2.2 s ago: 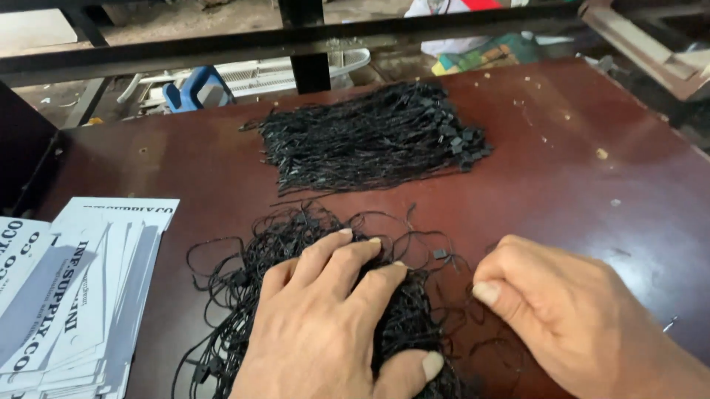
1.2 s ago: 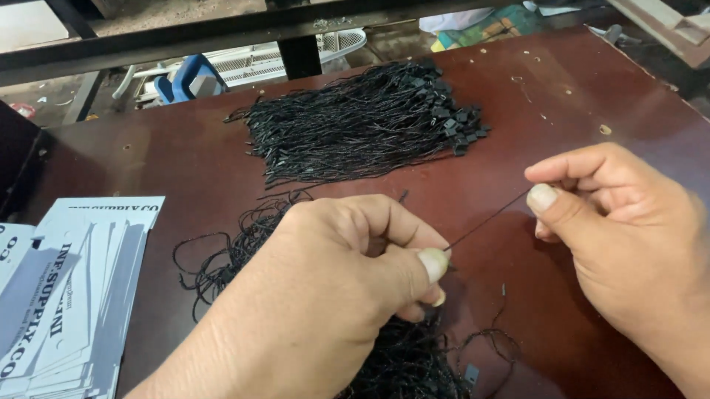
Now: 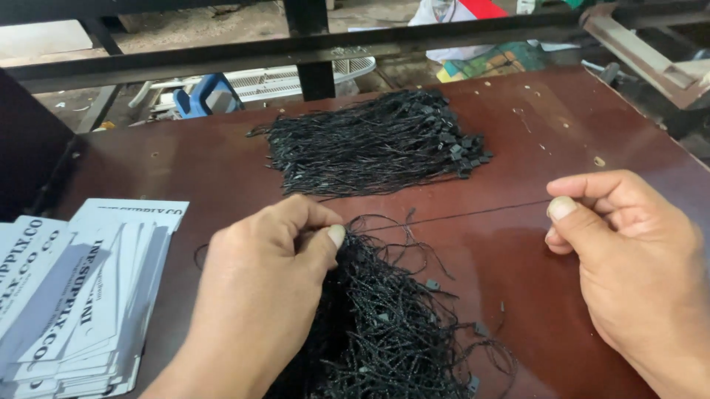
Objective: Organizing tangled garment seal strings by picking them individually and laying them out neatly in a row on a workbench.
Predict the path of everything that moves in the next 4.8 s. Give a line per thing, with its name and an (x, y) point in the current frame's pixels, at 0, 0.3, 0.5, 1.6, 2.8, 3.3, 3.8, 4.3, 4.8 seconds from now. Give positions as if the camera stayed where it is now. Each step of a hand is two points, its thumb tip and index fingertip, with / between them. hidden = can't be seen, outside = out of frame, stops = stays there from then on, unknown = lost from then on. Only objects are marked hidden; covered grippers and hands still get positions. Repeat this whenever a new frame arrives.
black seal string: (449, 217) (450, 220) (449, 238) (427, 166) (395, 193) (397, 199) (395, 199) (401, 188) (390, 159)
left hand: (330, 237)/(345, 243) (326, 242)/(343, 253) (333, 285)/(350, 295) (441, 188)/(445, 163) (288, 205)/(296, 222) (286, 209)/(289, 231) (287, 210)/(292, 232) (286, 195)/(286, 227) (283, 157)/(274, 202)
right hand: (558, 201)/(555, 188) (559, 199)/(557, 185) (554, 201)/(553, 189) (449, 156)/(461, 134) (503, 191)/(498, 187) (512, 192)/(505, 185) (510, 191)/(502, 184) (518, 187)/(516, 179) (498, 143)/(501, 136)

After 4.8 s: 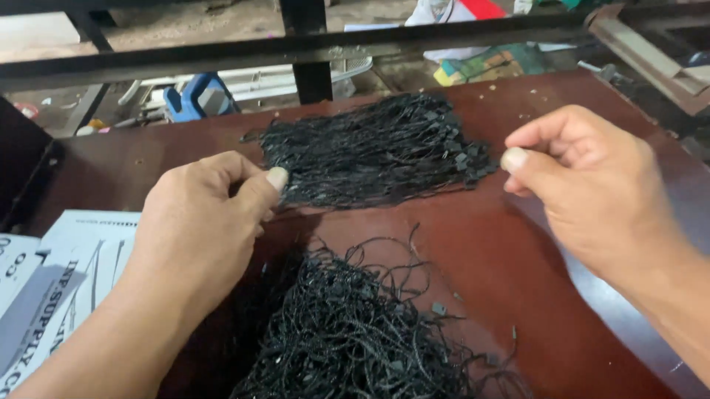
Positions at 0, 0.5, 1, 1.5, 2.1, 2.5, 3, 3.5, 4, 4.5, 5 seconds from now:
black seal string: (394, 173) (384, 160) (380, 137) hidden hidden hidden hidden hidden hidden hidden hidden
black seal string: hidden hidden hidden hidden hidden hidden (449, 344) (458, 327) (450, 344) (469, 333) (485, 333)
left hand: (278, 170)/(268, 220) (267, 173)/(269, 190) (279, 153)/(276, 176) (256, 198)/(261, 184) (376, 333)/(362, 298) (390, 314)/(347, 308) (411, 354)/(377, 336) (422, 333)/(402, 282) (429, 367)/(452, 293) (456, 361)/(463, 340) (416, 347)/(424, 298)
right hand: (509, 156)/(511, 149) (500, 140)/(494, 141) (482, 116)/(475, 113) (522, 199)/(505, 176) (480, 338)/(451, 300) (454, 366)/(432, 291) (459, 324)/(453, 334) (472, 316)/(447, 326) (464, 352)/(443, 353) (483, 336)/(494, 327) (502, 325)/(492, 309)

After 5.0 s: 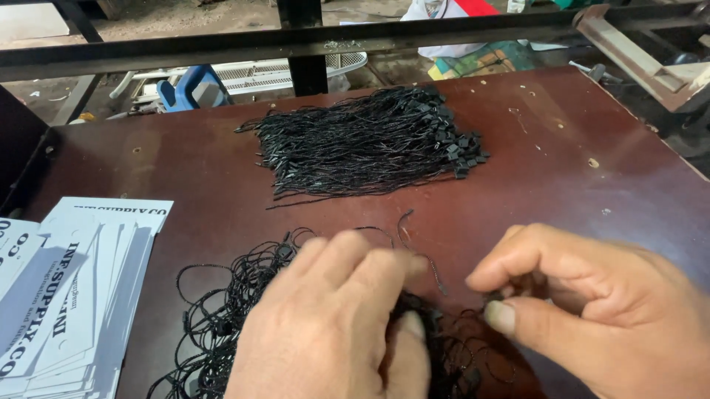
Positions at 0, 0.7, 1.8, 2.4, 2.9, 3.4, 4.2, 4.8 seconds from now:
black seal string: (472, 314) (460, 303) (466, 312) (459, 329) (456, 319) (458, 296) (471, 308) (442, 219)
left hand: (405, 324)/(413, 278) (433, 320)/(427, 322) (492, 319)/(464, 306) (464, 338)/(447, 326) (447, 302)/(428, 326) (424, 281)/(428, 298) (420, 234)/(424, 262) (341, 191)/(327, 231)
right hand: (488, 305)/(479, 291) (482, 298)/(475, 293) (480, 299)/(477, 311) (450, 319)/(443, 290) (425, 310)/(410, 293) (442, 309)/(423, 314) (501, 273)/(474, 278) (540, 227)/(525, 229)

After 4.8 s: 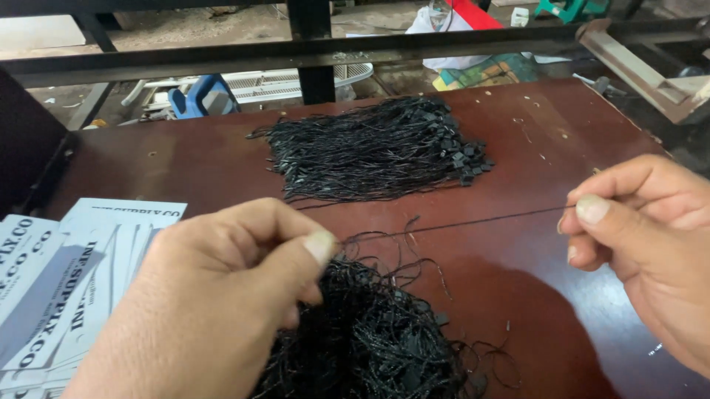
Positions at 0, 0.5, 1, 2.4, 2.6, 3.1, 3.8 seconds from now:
black seal string: (453, 225) (410, 245) (379, 162) hidden hidden hidden hidden
left hand: (358, 195)/(344, 233) (288, 247)/(266, 282) (260, 171)/(266, 199) (378, 295)/(354, 293) (370, 291)/(351, 293) (355, 279)/(348, 276) (416, 284)/(406, 279)
right hand: (547, 235)/(532, 237) (528, 222)/(519, 225) (494, 143)/(487, 149) (442, 322)/(426, 301) (444, 322)/(434, 318) (444, 328)/(436, 330) (441, 326)/(448, 333)

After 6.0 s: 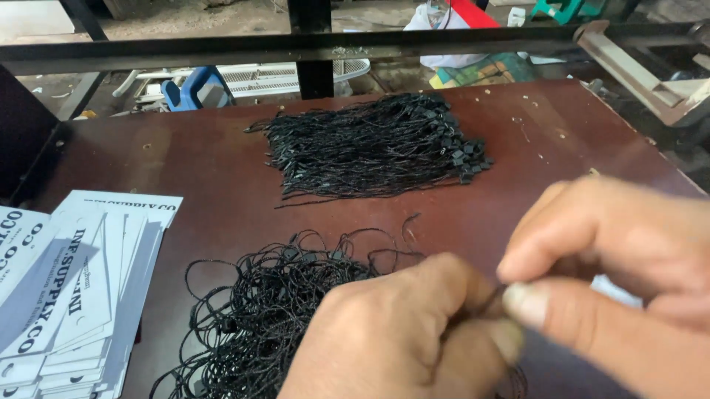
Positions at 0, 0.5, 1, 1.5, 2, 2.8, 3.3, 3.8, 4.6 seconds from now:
black seal string: (490, 301) (529, 236) (532, 213) (401, 223) (398, 255) (396, 250) (394, 242) (399, 238) (401, 107)
left hand: (501, 337)/(485, 317) (404, 314)/(406, 321) (445, 225)/(418, 215) (271, 223)/(275, 251) (279, 259)/(279, 275) (275, 262)/(282, 287) (269, 247)/(273, 266) (266, 244)/(274, 265) (352, 106)/(334, 72)

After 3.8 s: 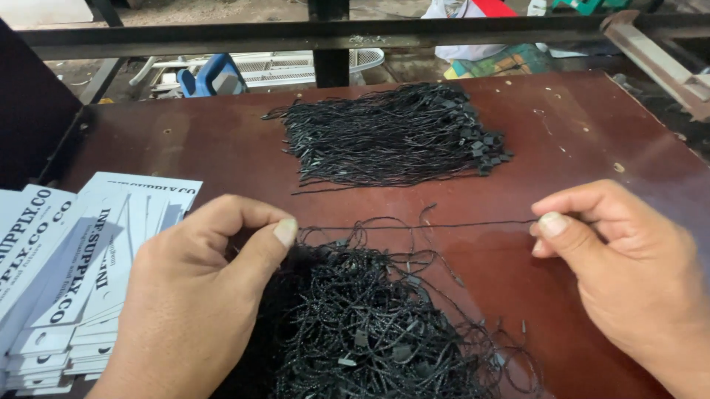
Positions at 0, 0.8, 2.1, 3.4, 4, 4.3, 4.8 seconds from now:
black seal string: (415, 227) (419, 96) (381, 125) hidden hidden hidden hidden
black seal string: hidden hidden hidden (467, 328) (471, 334) (478, 327) (483, 320)
left hand: (284, 229)/(292, 250) (373, 92)/(354, 59) (275, 134)/(276, 146) (384, 273)/(360, 286) (382, 273)/(366, 279) stops
right hand: (547, 216)/(540, 211) (454, 81)/(454, 87) (476, 112)/(472, 116) (481, 320)/(474, 322) (486, 329)/(481, 333) (498, 306)/(502, 327) (510, 307)/(496, 295)

